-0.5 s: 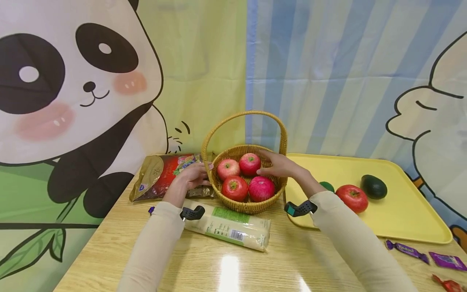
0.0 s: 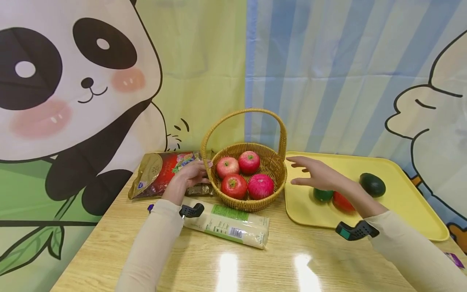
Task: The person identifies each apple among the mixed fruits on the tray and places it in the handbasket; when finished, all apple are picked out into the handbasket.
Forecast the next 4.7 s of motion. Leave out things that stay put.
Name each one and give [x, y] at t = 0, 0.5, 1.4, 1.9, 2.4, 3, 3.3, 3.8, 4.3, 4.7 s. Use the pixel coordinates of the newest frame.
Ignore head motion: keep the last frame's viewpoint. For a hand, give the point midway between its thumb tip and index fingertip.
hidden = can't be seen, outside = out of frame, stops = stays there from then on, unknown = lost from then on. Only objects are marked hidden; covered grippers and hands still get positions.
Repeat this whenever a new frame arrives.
large red apple: [344, 202] [344, 202] [350, 197] [350, 196] [350, 198] [353, 193] [351, 187] [326, 175] [294, 164] [277, 164]
right hand: [288, 171] [339, 188] [351, 198] [352, 197] [352, 198] [356, 195] [353, 188] [326, 176] [293, 165] [276, 164]

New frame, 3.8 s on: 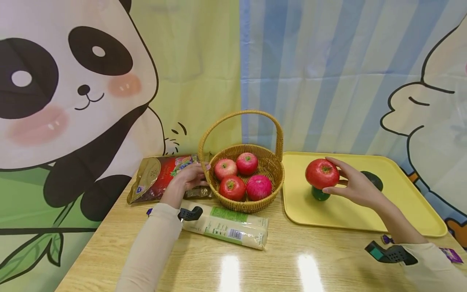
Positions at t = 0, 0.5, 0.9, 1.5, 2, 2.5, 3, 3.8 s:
large red apple: [322, 174] [290, 164] [273, 164] [266, 164] [265, 164] [264, 165] [262, 167] [260, 169]
right hand: [323, 175] [290, 165] [273, 164] [265, 164] [265, 164] [263, 166] [261, 168] [260, 170]

